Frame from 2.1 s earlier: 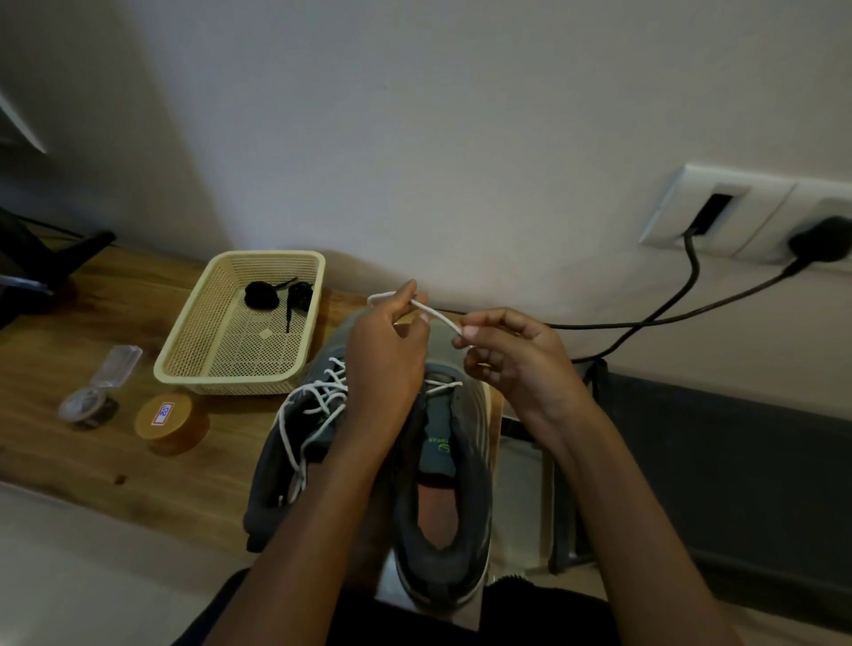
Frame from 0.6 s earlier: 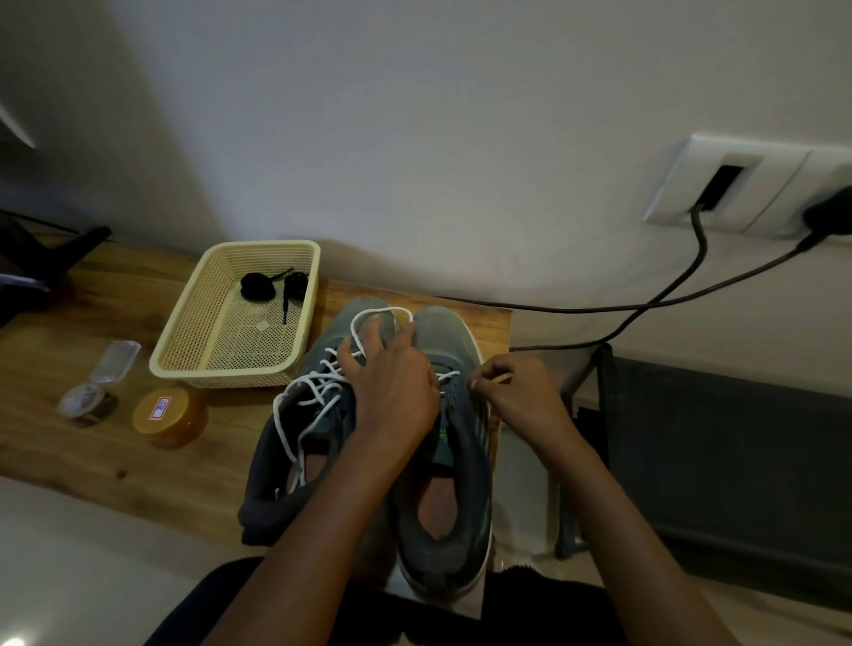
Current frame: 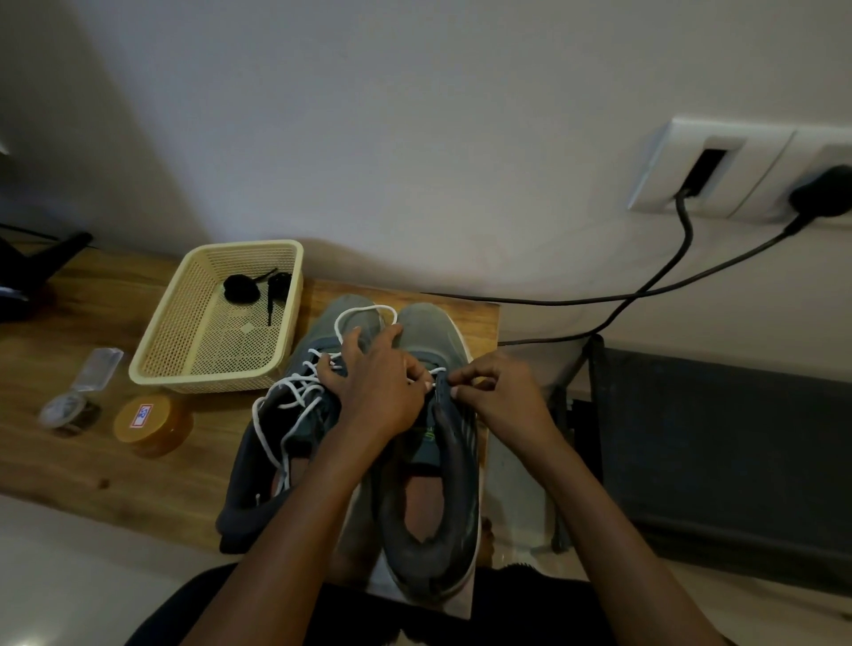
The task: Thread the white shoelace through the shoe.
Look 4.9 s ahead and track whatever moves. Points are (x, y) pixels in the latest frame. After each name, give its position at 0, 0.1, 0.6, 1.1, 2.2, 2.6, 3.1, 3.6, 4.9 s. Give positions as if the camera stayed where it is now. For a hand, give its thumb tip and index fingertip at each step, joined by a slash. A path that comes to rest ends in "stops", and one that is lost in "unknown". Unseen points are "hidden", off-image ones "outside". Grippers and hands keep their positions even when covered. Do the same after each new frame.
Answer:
left hand: (427, 372)/(419, 350) (431, 373)/(429, 362) (432, 372)/(433, 371) (433, 372)/(437, 365) (423, 375)/(424, 360) (421, 371)/(424, 363) (410, 355)/(415, 354) (414, 346)/(404, 351) (432, 347)/(434, 368)
right hand: (452, 383)/(447, 374) (451, 384)/(448, 373) (452, 385)/(445, 377) (452, 381)/(445, 377) (454, 376)/(452, 369) (470, 373)/(468, 362) (479, 370)/(478, 362) (454, 374)/(455, 370) (454, 374)/(459, 372)

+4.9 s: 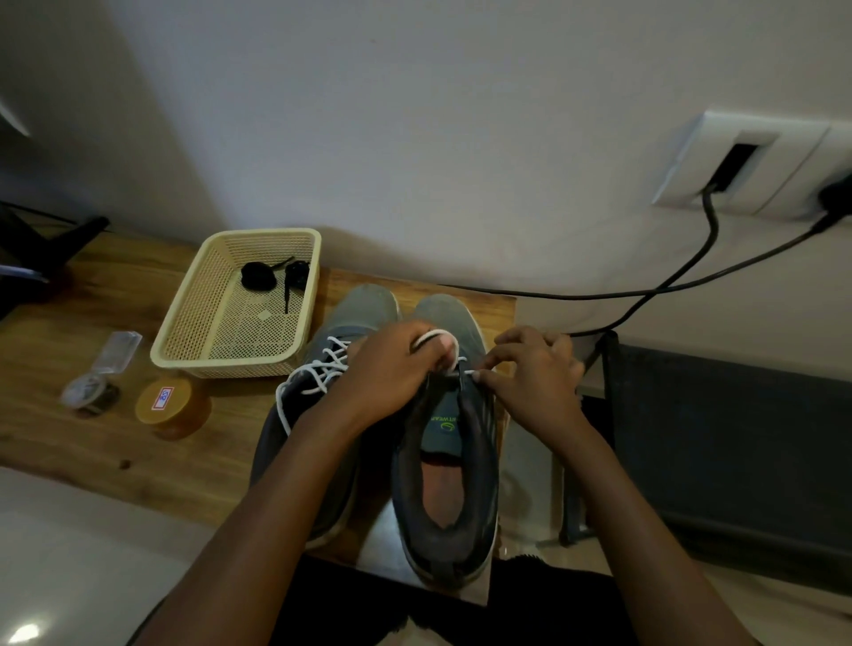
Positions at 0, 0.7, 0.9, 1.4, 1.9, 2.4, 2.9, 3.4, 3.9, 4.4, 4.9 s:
white shoelace: (455, 353) (452, 358) (454, 357) (453, 360) (448, 360) (452, 361) (452, 362) (476, 358) (469, 362) (461, 348) (463, 279)
left hand: (454, 336)/(455, 357) (453, 338)/(452, 344) (460, 340)/(470, 311) (433, 374)/(472, 327) (439, 363)/(442, 339) (445, 361)/(441, 352) (441, 358)/(441, 352) (476, 353)/(457, 352) (457, 381)/(454, 353) (484, 310)/(488, 314) (483, 274)/(487, 288)
right hand: (473, 365)/(478, 363) (474, 366)/(475, 362) (475, 365)/(480, 361) (518, 363)/(515, 369) (478, 364)/(481, 361) (473, 368)/(473, 363) (474, 364)/(474, 354) (497, 350)/(500, 351) (500, 333)/(497, 344) (459, 293)/(457, 290) (489, 163)/(450, 171)

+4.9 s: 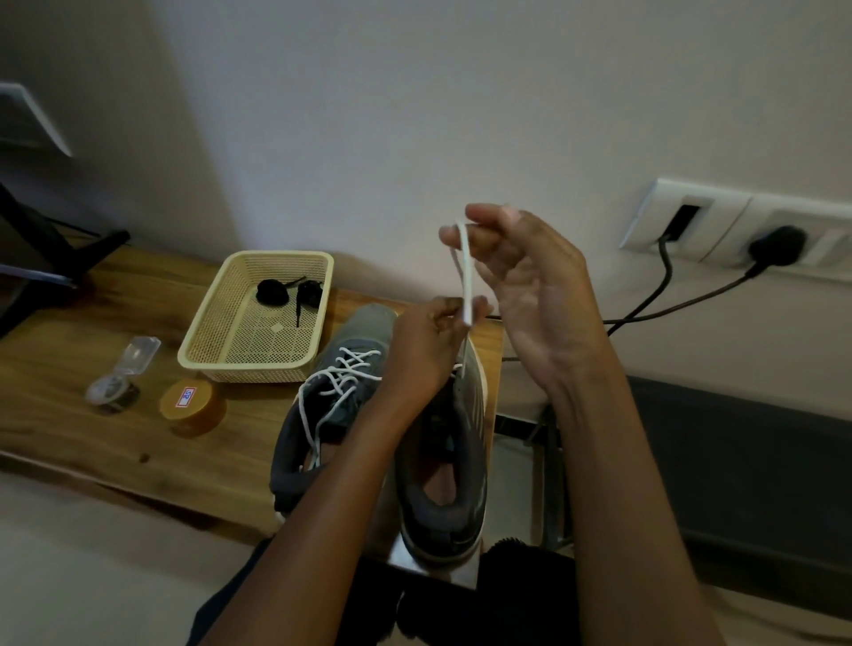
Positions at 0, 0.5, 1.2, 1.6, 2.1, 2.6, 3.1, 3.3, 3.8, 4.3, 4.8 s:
white shoelace: (467, 300) (448, 339) (491, 345) (440, 368) (421, 375) (419, 374) (435, 373) (438, 375) (433, 375) stops
left hand: (482, 297)/(484, 309) (418, 264)/(442, 275) (422, 352)/(417, 367) (420, 385)/(417, 382) (401, 378)/(399, 391) (400, 370)/(412, 379) (420, 374)/(416, 392) (420, 375)/(411, 394) (395, 336)/(398, 351) (418, 378)/(419, 372) (386, 331)/(387, 325)
right hand: (494, 214)/(465, 218) (468, 279)/(452, 284) (691, 197)/(697, 179) (451, 328)/(452, 327) (433, 367)/(437, 375) (427, 369)/(429, 372) (431, 378)/(457, 389) (441, 394)/(462, 397) (444, 394)/(460, 404) (443, 387)/(462, 400) (445, 390)/(459, 396)

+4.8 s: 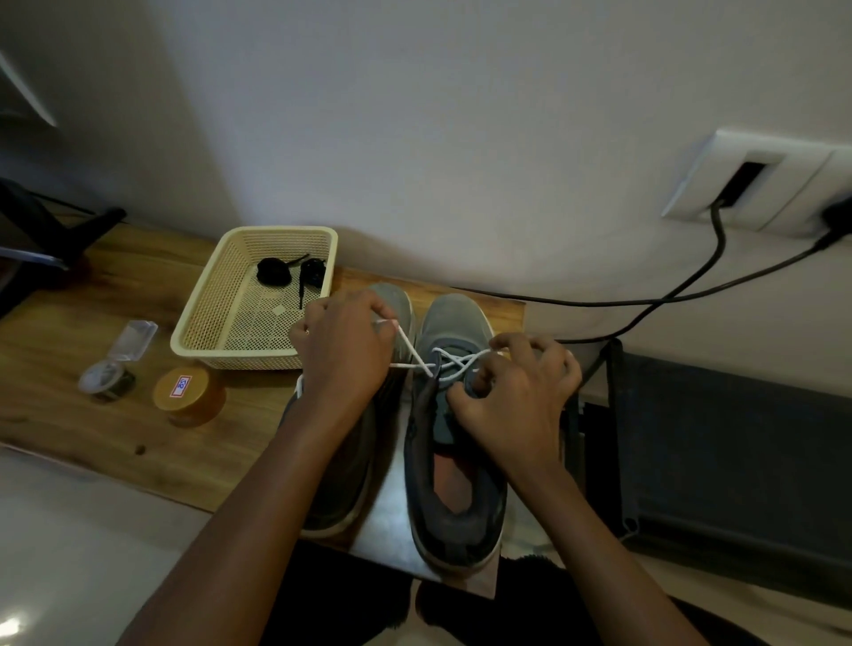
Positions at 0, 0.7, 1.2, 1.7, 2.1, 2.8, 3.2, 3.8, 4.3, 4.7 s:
white shoelace: (441, 365) (452, 364) (447, 362) (453, 363) (453, 362) (452, 364) (452, 364) (446, 331) (395, 313) (474, 376)
left hand: (394, 314)/(395, 308) (406, 341)/(414, 332) (394, 323)/(398, 334) (429, 358)/(425, 361) (428, 351)/(430, 346) (424, 330)/(415, 331) (434, 276)/(433, 322) (272, 194)/(287, 230) (176, 95)/(169, 91) (448, 331)/(453, 336)
right hand: (460, 381)/(476, 386) (461, 377)/(474, 387) (464, 380)/(478, 396) (461, 380)/(476, 396) (463, 366)/(478, 390) (506, 354)/(502, 356) (459, 326)/(453, 326) (492, 334)/(493, 352) (482, 340)/(481, 323) (506, 346)/(499, 350)

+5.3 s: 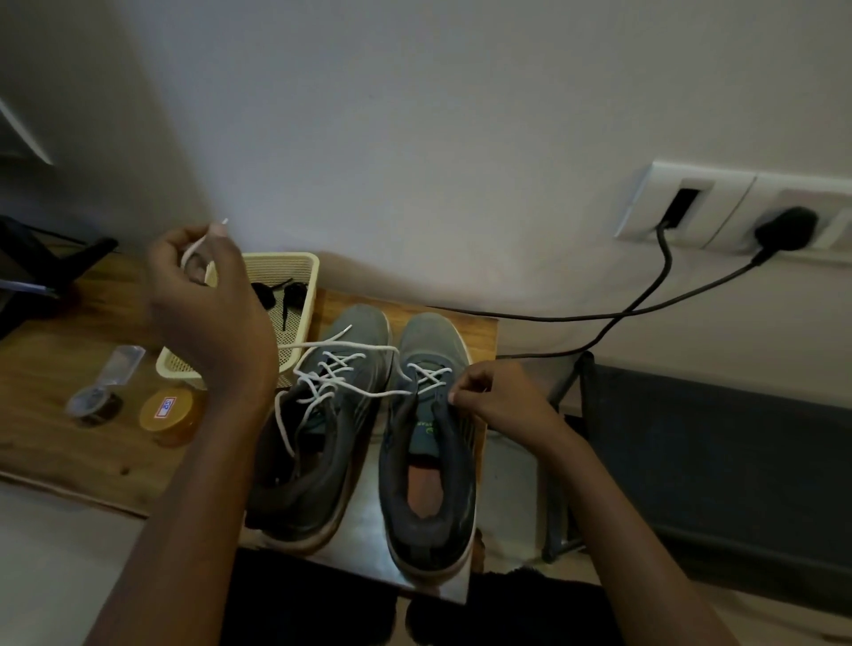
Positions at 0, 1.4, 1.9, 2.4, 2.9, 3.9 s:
white shoelace: (399, 369) (426, 379) (429, 381) stops
left hand: (207, 228)/(204, 229) (430, 381)/(435, 396) (435, 380)/(436, 395) (433, 388)/(439, 394) (442, 403)/(435, 394) (436, 399)/(441, 399)
right hand: (449, 393)/(447, 403) (436, 417)/(454, 429) (442, 424)/(446, 429) (448, 426)/(446, 427) (456, 423)/(452, 430) (458, 428)/(449, 430)

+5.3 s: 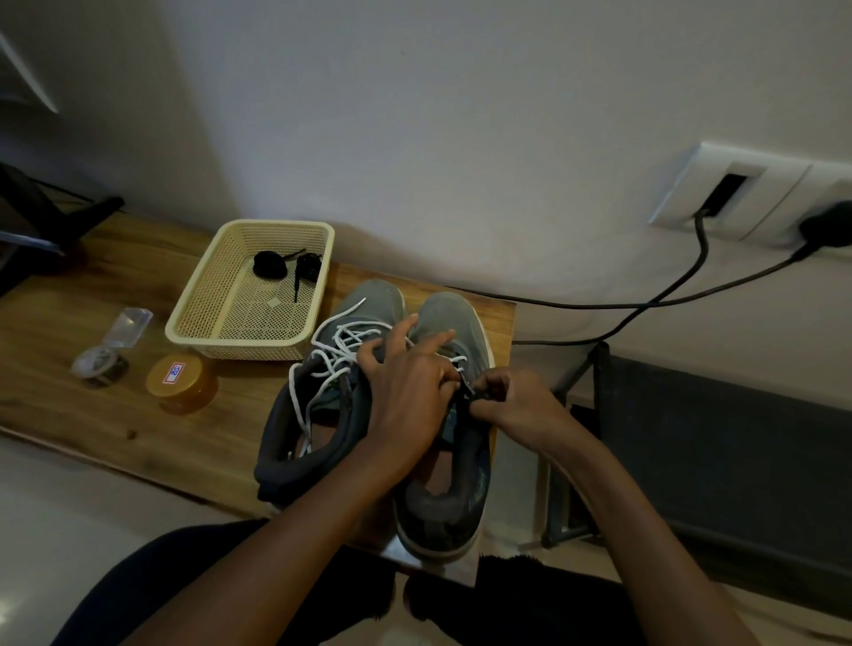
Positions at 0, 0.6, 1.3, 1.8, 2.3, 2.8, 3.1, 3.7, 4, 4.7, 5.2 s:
left hand: (456, 375)/(463, 377) (450, 372)/(457, 370) (461, 388)/(452, 332) (446, 370)/(441, 384) (458, 384)/(440, 396) stops
right hand: (463, 407)/(465, 408) (463, 403)/(469, 407) (463, 379)/(457, 377) (459, 373)/(455, 374) (493, 354)/(490, 354) (490, 355)/(495, 352) (464, 377)/(458, 362) (470, 374)/(462, 358) (488, 357)/(488, 352) (479, 361)/(480, 352) (502, 350)/(505, 342)

